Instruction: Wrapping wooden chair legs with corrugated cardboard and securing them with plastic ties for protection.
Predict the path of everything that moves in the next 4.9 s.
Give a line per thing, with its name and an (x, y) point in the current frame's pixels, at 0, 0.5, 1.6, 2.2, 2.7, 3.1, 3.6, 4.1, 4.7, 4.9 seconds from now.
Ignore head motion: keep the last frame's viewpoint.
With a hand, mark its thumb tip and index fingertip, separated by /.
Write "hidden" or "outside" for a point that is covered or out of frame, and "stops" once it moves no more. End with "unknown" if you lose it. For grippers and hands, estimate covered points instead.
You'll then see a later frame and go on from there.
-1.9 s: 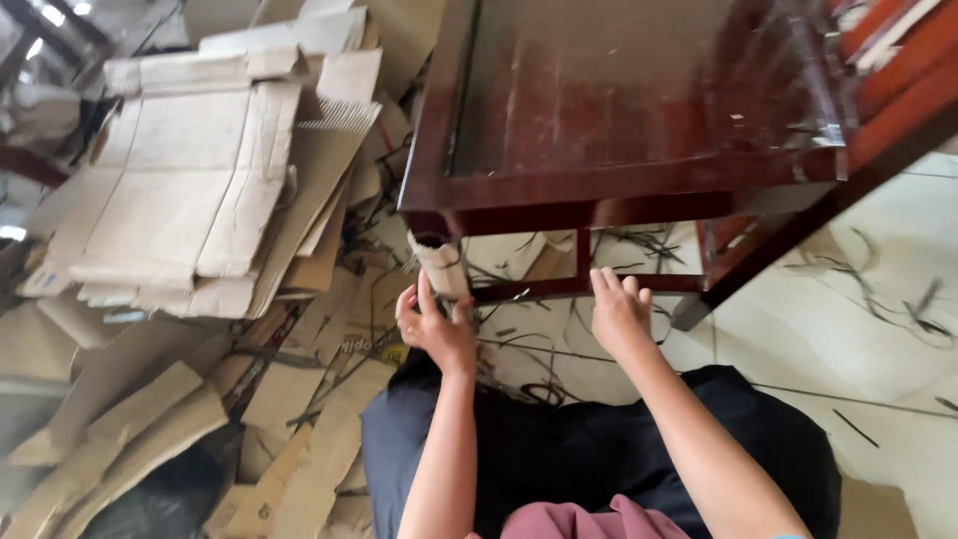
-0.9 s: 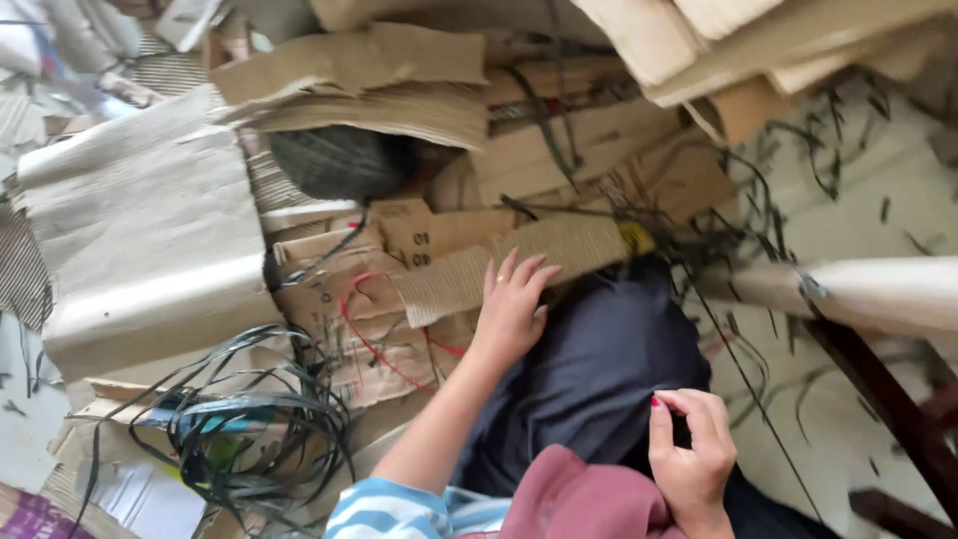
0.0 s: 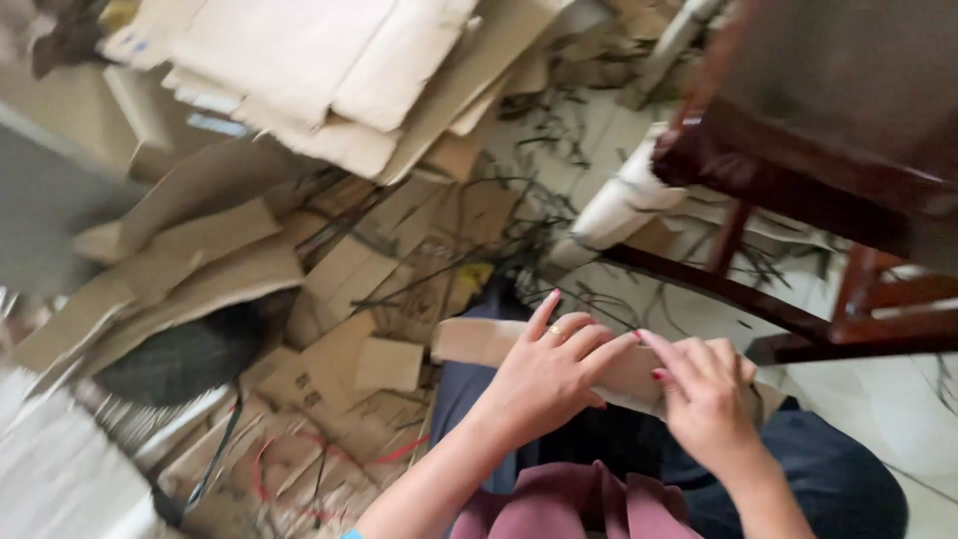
corrugated cardboard strip: (606, 368) (742, 295) (721, 331) (661, 357) (745, 288) (755, 299) (754, 300) (754, 300) (757, 293) (760, 291)
black plastic tie: hidden hidden hidden hidden hidden (856, 301) (719, 276) (729, 282) (735, 265) (732, 276)
left hand: (594, 402)/(630, 331) (692, 304)/(747, 262) (689, 304)/(709, 300) (650, 364)/(669, 331) (705, 299)/(721, 254) (724, 293)/(722, 291) (706, 286)/(715, 269) (701, 289)/(712, 279) (731, 283)/(732, 278) (728, 273)/(737, 261)
right hand: (660, 376)/(641, 333) (725, 328)/(783, 263) (779, 341)/(750, 339) (708, 372)/(688, 356) (788, 278)/(782, 250) (846, 315)/(848, 283) (721, 256)/(733, 238) (723, 291)/(725, 282) (746, 254)/(734, 240) (715, 285)/(736, 266)

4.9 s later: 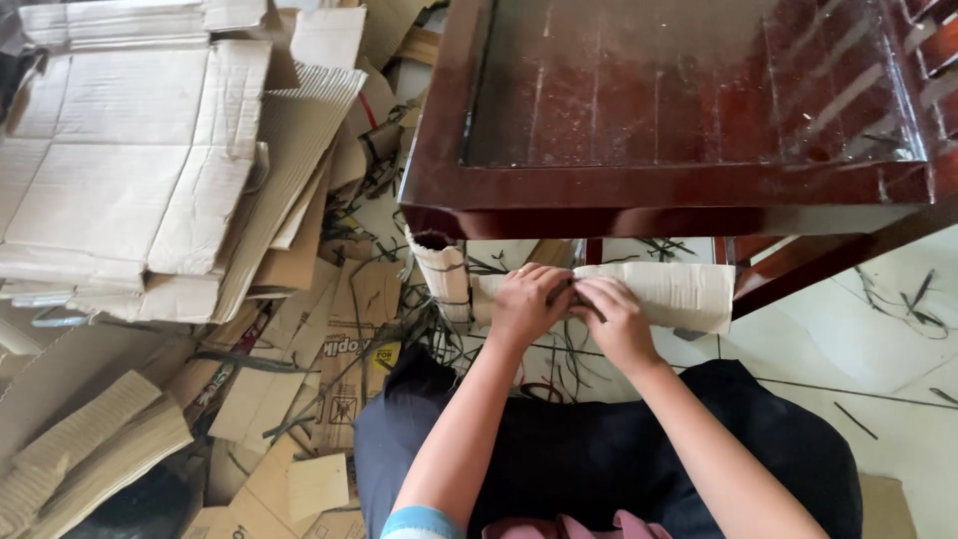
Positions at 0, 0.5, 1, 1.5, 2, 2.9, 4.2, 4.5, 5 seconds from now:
black plastic tie: (573, 292) (566, 322) (570, 318) (572, 317) (578, 310) (569, 290) (578, 307) (571, 300) (570, 300)
left hand: (571, 289)/(573, 276) (533, 352)/(551, 345) (562, 332)/(567, 338) (566, 351)/(565, 347) (574, 321)/(577, 321) (580, 316)/(556, 293) (584, 319)/(576, 309) (567, 319)/(562, 315) (554, 346)/(564, 343)
right hand: (563, 306)/(570, 282) (562, 291)/(573, 282) (556, 304)/(565, 288) (565, 313)/(565, 290) (589, 309)/(581, 301) (574, 299)/(574, 287) (576, 304)/(577, 301) (576, 302)/(576, 297) (562, 274)/(564, 264)

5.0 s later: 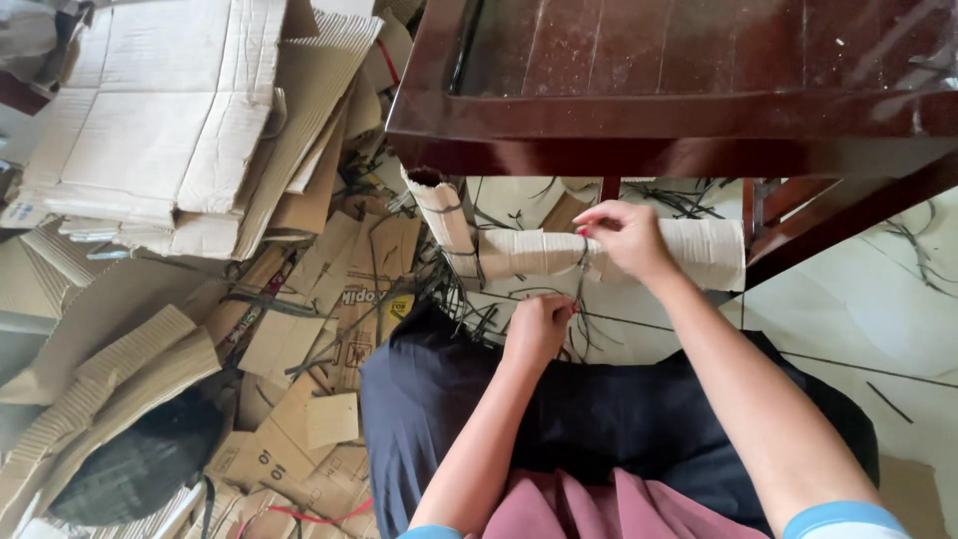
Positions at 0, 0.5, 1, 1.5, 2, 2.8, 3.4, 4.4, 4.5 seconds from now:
left hand: (564, 309)/(575, 306) (583, 335)/(588, 335) (550, 250)/(540, 230) (586, 260)/(576, 250) (580, 248)/(578, 247) (580, 255)/(578, 252) (582, 260)/(582, 255) (433, 394)/(427, 378) (405, 405)/(389, 386)
right hand: (575, 234)/(577, 224) (572, 229)/(574, 227) (583, 231)/(584, 199) (579, 285)/(579, 281) (582, 262)/(583, 270) (593, 245)/(593, 244) (592, 253)/(590, 255) (525, 338)/(520, 333) (466, 353)/(459, 349)

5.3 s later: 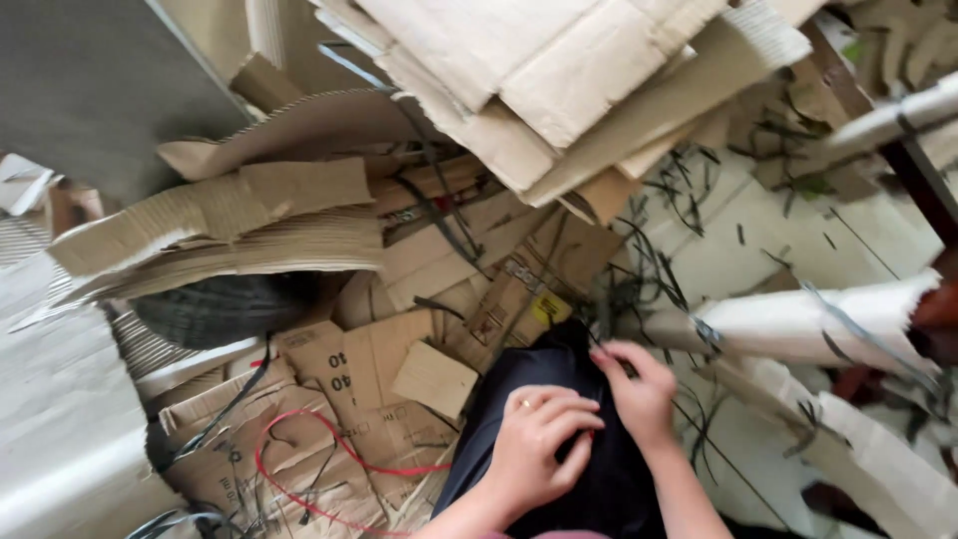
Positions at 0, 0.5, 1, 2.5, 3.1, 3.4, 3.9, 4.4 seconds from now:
corrugated cardboard strip: (838, 434) (838, 434) (851, 468) (844, 464) (865, 474) (884, 481) (897, 480) (897, 480)
black plastic tie: (602, 341) (783, 510) (732, 441) (726, 417) (776, 433) (796, 413) (796, 411) (823, 398)
left hand: (586, 440)/(597, 424) (762, 497)/(762, 498) (717, 410)/(713, 392) (687, 422)/(681, 422) (750, 446)/(734, 441) (745, 399)/(755, 389) (762, 397)/(765, 392) (768, 391)/(780, 374)
right hand: (600, 358)/(605, 348) (778, 459)/(773, 450) (751, 370)/(762, 377) (710, 378)/(747, 360) (760, 413)/(751, 399) (793, 410)/(783, 407) (781, 393)/(773, 385) (779, 383)/(790, 388)

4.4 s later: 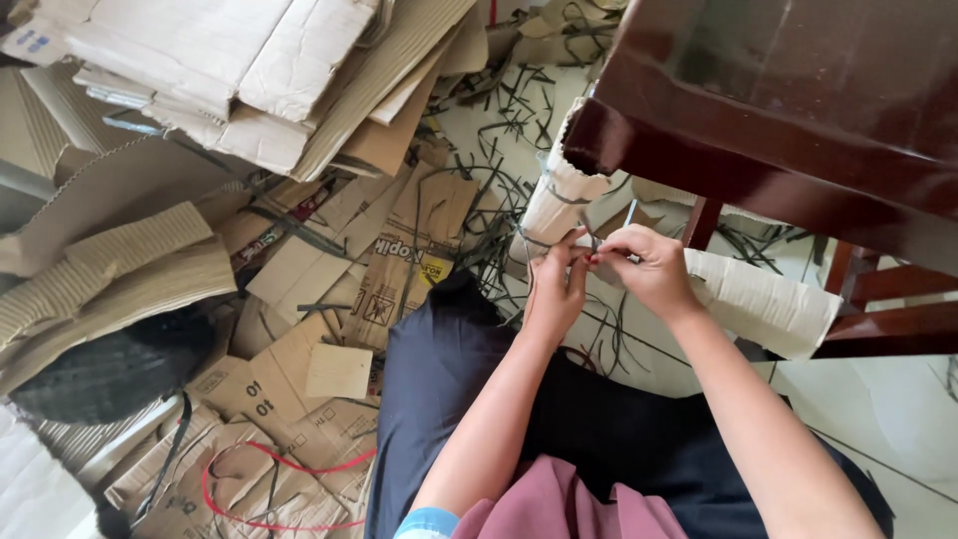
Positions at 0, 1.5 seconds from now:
black plastic tie: (594, 247) (579, 261)
left hand: (586, 262)/(587, 242) (570, 270)/(574, 273)

